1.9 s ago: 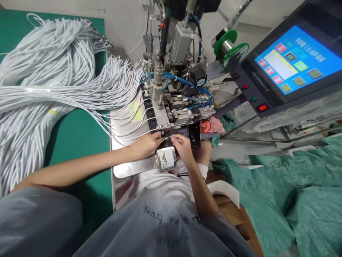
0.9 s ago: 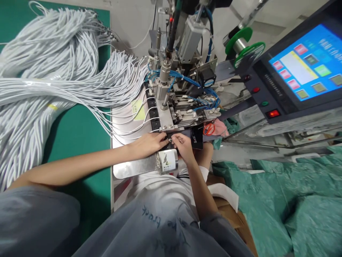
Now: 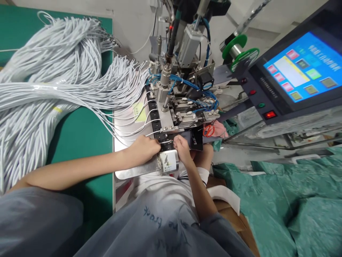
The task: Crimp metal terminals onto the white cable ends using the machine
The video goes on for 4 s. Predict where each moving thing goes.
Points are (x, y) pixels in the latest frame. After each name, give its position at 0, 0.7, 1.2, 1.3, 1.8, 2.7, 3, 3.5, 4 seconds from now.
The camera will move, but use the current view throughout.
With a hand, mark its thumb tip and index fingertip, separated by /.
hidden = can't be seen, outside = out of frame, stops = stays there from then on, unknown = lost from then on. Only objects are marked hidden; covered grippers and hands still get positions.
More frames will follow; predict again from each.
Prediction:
single white cable: (127, 146) (128, 132) (137, 142) (137, 142) (137, 142) (137, 142) hidden hidden hidden
small bunch of white cables with metal plugs: hidden hidden hidden hidden (135, 67) (102, 83) (118, 133) (128, 142) (137, 145)
left hand: (153, 146)/(152, 149) (145, 128)/(147, 126) (137, 100)/(131, 94) (140, 97)/(133, 88) (145, 73)/(143, 67) (129, 56)/(132, 79) (153, 130)/(144, 137) (154, 140)/(140, 149) (159, 144)/(143, 152)

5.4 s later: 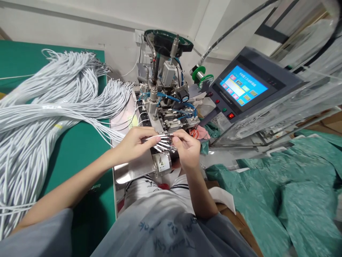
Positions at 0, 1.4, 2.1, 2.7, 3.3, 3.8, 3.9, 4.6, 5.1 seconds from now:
left hand: (161, 138)/(152, 147) (162, 141)/(162, 143) (162, 140)/(162, 145) (161, 138)/(160, 142) (161, 138)/(153, 145) (162, 139)/(152, 148) (163, 140)/(152, 148) (162, 139)/(153, 146) (162, 140)/(148, 147)

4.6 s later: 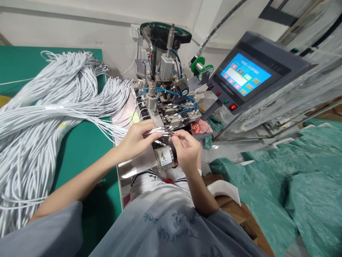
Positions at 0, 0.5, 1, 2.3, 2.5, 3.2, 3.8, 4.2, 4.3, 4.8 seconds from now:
left hand: (162, 132)/(153, 140) (161, 133)/(148, 141) (162, 133)/(149, 141) (162, 135)/(148, 144) (162, 137)/(148, 145) (163, 137)/(146, 148) (162, 137)/(144, 146) (160, 138)/(147, 148) (160, 138)/(147, 148) (164, 141)/(145, 147)

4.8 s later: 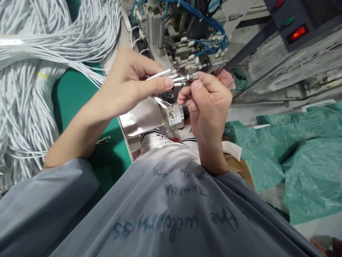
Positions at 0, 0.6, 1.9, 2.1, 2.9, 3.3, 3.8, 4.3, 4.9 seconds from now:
small bunch of white cables with metal plugs: (153, 79) (152, 82) (149, 80) (146, 77) (148, 82) (147, 79) (117, 51) (98, 16) hidden
large bundle of white cables with metal plugs: (43, 46) (43, 46) (43, 46) (43, 46) (43, 46) (43, 46) (43, 46) (43, 46) (24, 61)
left hand: (179, 83)/(147, 95) (179, 87)/(168, 98) (178, 81)/(160, 95) (175, 72)/(158, 91) (170, 74)/(151, 87) (171, 74)/(152, 87) (148, 38)/(145, 63) (132, 18)/outside (111, 8)/(102, 2)
right hand: (197, 77)/(189, 78) (197, 74)/(188, 88) (201, 80)/(193, 75) (190, 85)/(180, 90) (174, 91)/(175, 111) (175, 90)/(175, 110) (167, 100)/(169, 112) (167, 102)/(170, 114) (169, 105)/(170, 116)

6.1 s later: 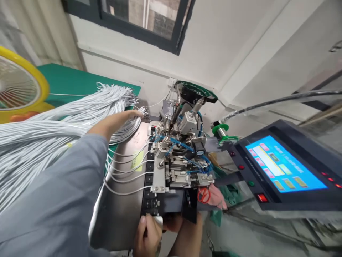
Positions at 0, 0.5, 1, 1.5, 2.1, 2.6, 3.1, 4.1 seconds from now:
large bundle of white cables with metal plugs: (69, 131) (78, 121) (57, 126) (41, 124) (42, 129) stops
left hand: (146, 117)/(143, 116) (122, 68)/(95, 38) (114, 105)/(101, 96) (75, 119)/(61, 118) (108, 152)/(108, 146) (139, 173)/(136, 175) (140, 186)/(139, 183) outside
right hand: (143, 220)/(139, 234) (142, 219)/(138, 237) (139, 219)/(137, 237) (135, 220)/(132, 239) (135, 221)/(133, 240) (136, 224)/(134, 242) (135, 223)/(134, 242) (136, 218)/(136, 234)

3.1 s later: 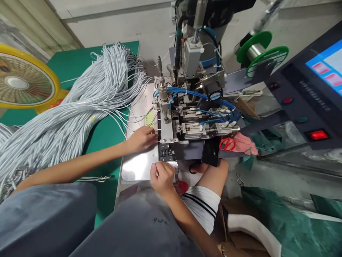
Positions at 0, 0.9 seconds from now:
few white cables with metal plugs: (99, 179) (75, 203)
left hand: (157, 139)/(156, 137) (73, 200)/(71, 198)

